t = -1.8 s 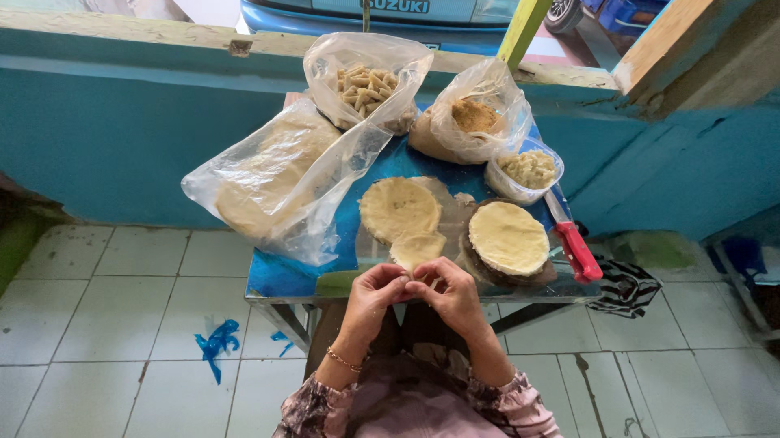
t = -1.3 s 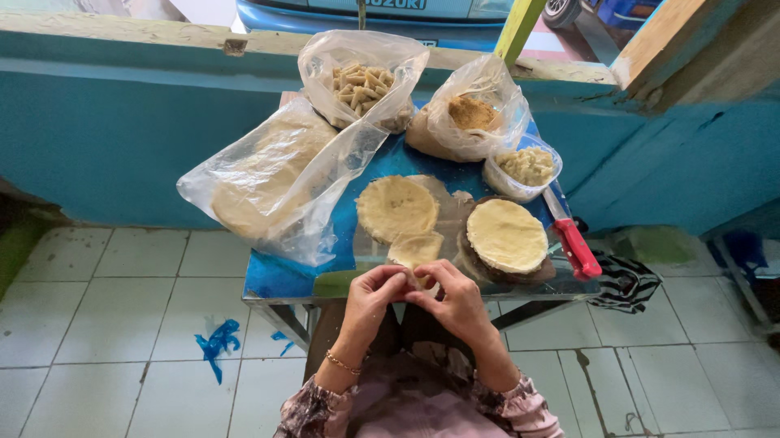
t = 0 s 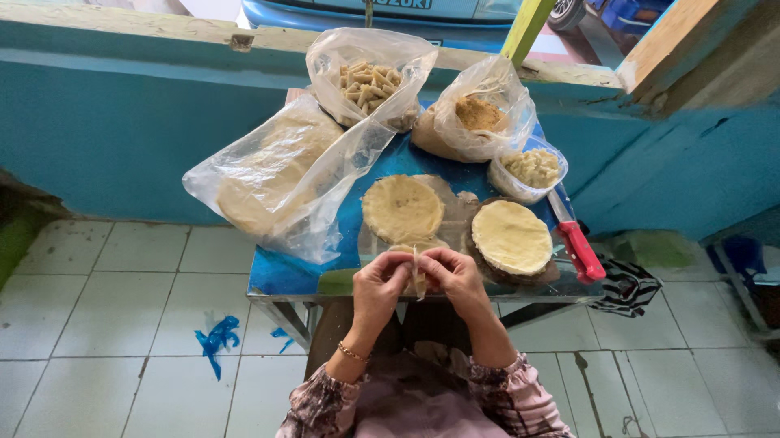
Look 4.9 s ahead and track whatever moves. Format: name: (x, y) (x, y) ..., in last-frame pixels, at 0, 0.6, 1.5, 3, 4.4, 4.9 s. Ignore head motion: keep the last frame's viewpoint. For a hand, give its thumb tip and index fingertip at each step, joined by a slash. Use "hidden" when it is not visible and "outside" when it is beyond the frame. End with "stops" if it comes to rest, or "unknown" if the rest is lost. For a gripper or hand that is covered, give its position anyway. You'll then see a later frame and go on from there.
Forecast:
thin round dough wrapper: (416, 268) (422, 261) (404, 221) (367, 266) (500, 240) (503, 240)
thin round dough wrapper: hidden hidden (428, 219) (549, 191) hidden hidden
left hand: (410, 263)/(411, 258) (423, 251)/(423, 248) (390, 206)/(393, 210) (350, 234)/(355, 233) (467, 248)/(466, 247) (463, 254)/(471, 247)
right hand: (425, 260)/(419, 262) (427, 253)/(432, 249) (445, 213)/(444, 203) (540, 199)/(542, 195) (532, 264)/(525, 252) (544, 272)/(531, 250)

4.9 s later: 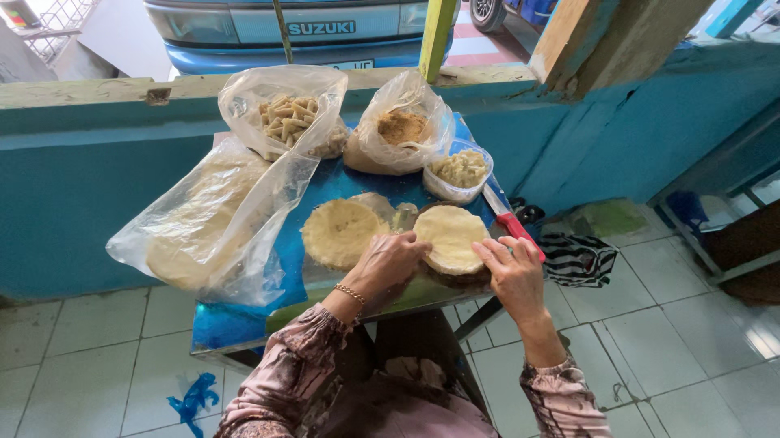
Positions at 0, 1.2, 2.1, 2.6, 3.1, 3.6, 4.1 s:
thin round dough wrapper: (451, 238) (461, 259) (453, 236) (451, 252) (450, 275) (432, 297) (392, 314)
left hand: (417, 260)/(424, 251) (428, 242)/(426, 237) (425, 212)/(424, 200) (423, 265)/(423, 265) (416, 288)/(420, 287) (405, 293)/(403, 290) (376, 288)/(406, 271)
right hand: (494, 262)/(478, 243) (490, 234)/(487, 239) (472, 212)/(477, 211) (486, 270)/(478, 260) (482, 293)/(475, 284) (458, 323)/(454, 318) (373, 382)/(382, 350)

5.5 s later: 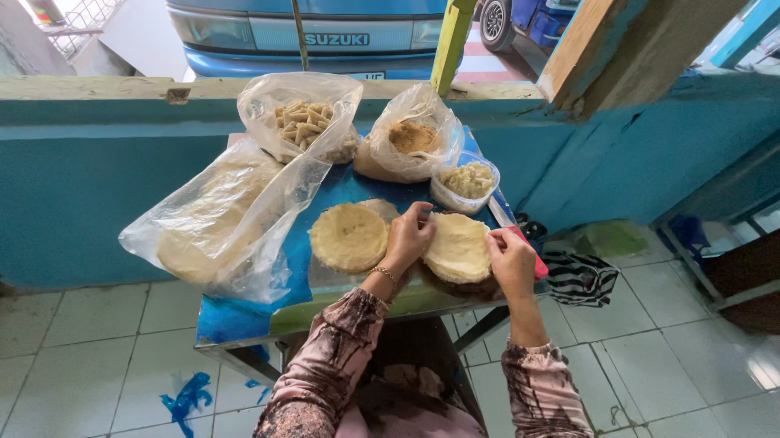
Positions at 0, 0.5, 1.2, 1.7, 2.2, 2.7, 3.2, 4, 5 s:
thin round dough wrapper: (349, 237) (349, 237) (349, 237) (351, 227) (351, 227) (358, 220) (393, 157) (363, 258) (366, 274)
left hand: (434, 220)/(431, 203) (431, 228)/(431, 213) (360, 261)/(359, 251) (349, 253)/(348, 247) (350, 260)/(358, 243) (350, 260)/(361, 251) (353, 250)/(359, 241) (363, 267)/(368, 264) (356, 285)/(359, 281)
right hand: (488, 234)/(494, 230) (460, 269)/(463, 264) (419, 266)/(417, 257) (364, 260)/(366, 248) (367, 206)/(374, 203) (382, 168)/(388, 167) (410, 143)/(411, 143) (379, 268)/(376, 265) (391, 259)/(387, 260)

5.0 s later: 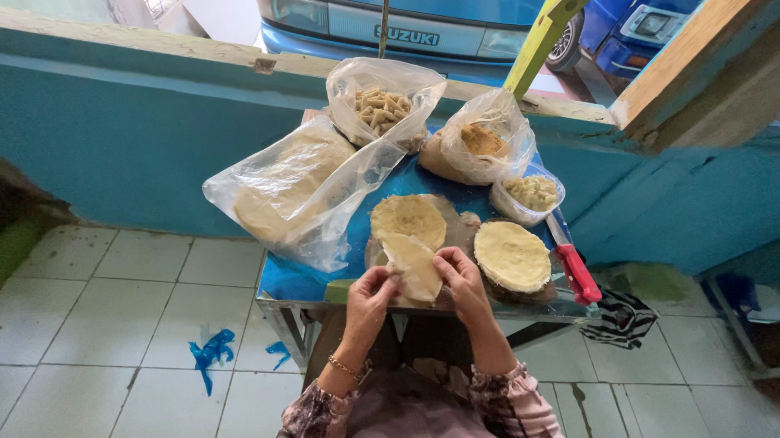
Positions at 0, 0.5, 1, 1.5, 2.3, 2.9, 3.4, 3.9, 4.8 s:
thin round dough wrapper: (413, 268) (429, 258) (457, 236) (459, 275) (504, 259) (504, 258) (511, 256) stops
thin round dough wrapper: hidden (391, 266) (359, 249) (405, 230) (405, 230) (405, 230) (412, 233) (414, 233) (410, 259)
left hand: (397, 277)/(401, 274) (370, 253)/(375, 263) (357, 246)/(356, 250) (467, 256)/(465, 256) (481, 230)/(481, 222) (480, 232)/(479, 226) (387, 235)/(381, 225) (403, 241)/(399, 242) (409, 261)/(408, 250)
right hand: (436, 258)/(431, 259) (450, 239)/(446, 243) (460, 213)/(459, 214) (479, 270)/(477, 268) (527, 240)/(532, 239) (525, 241)/(535, 235) (478, 249)/(479, 243) (410, 256)/(413, 242) (416, 270)/(419, 256)

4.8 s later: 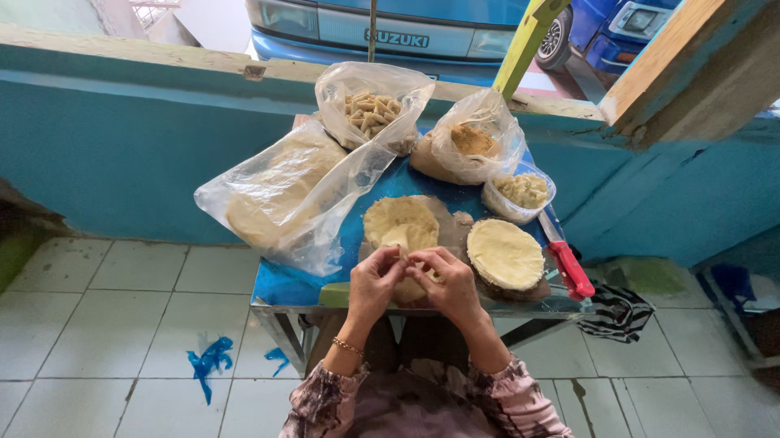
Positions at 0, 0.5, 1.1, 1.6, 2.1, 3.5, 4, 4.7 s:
thin round dough wrapper: (403, 260) (413, 271) (423, 256) (410, 266) (416, 289) (366, 293) (377, 295) (428, 313)
thin round dough wrapper: hidden hidden hidden hidden (426, 283) (496, 252) (500, 255) (503, 253)
left hand: (403, 262)/(403, 252) (404, 264)/(403, 250) (418, 246)/(424, 235) (383, 253)/(386, 250) (409, 262)/(406, 256) (352, 257)/(348, 258) (361, 255)/(358, 259) (415, 269)/(420, 266)
right hand: (411, 271)/(414, 257) (431, 252)/(428, 252) (446, 249)/(434, 244) (443, 257)/(445, 259) (424, 272)/(426, 262) (503, 273)/(507, 264) (512, 290)/(511, 283) (445, 283)/(439, 286)

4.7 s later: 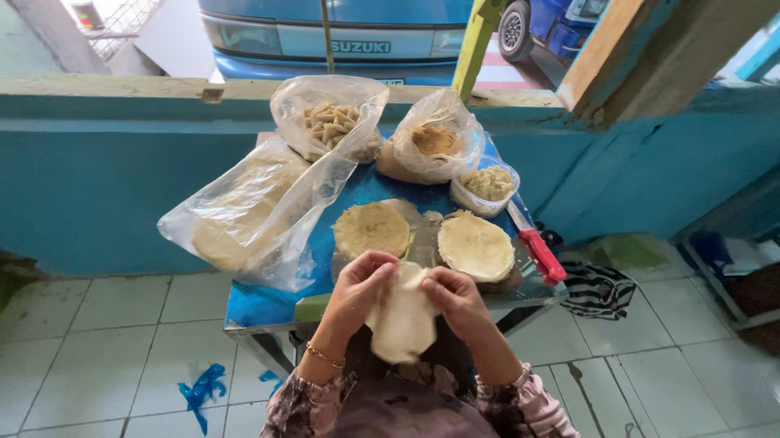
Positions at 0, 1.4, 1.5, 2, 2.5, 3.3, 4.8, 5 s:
thin round dough wrapper: (402, 314) (474, 247) stops
thin round dough wrapper: (372, 231) (372, 231) (372, 231) (372, 231) (372, 231) (373, 223) (372, 245) (372, 249)
left hand: (391, 271)/(396, 268) (451, 227)/(451, 215) (452, 227)/(451, 216) (467, 262)/(470, 237) (381, 252)/(383, 247) (372, 240)/(356, 218) (375, 275)/(370, 272) (370, 274)/(367, 273)
right hand: (424, 282)/(418, 286) (499, 227)/(503, 226) (498, 225)/(502, 224) (475, 255)/(479, 231) (446, 251)/(447, 239) (400, 212)/(393, 213) (386, 269)/(381, 270) (390, 263)/(386, 263)

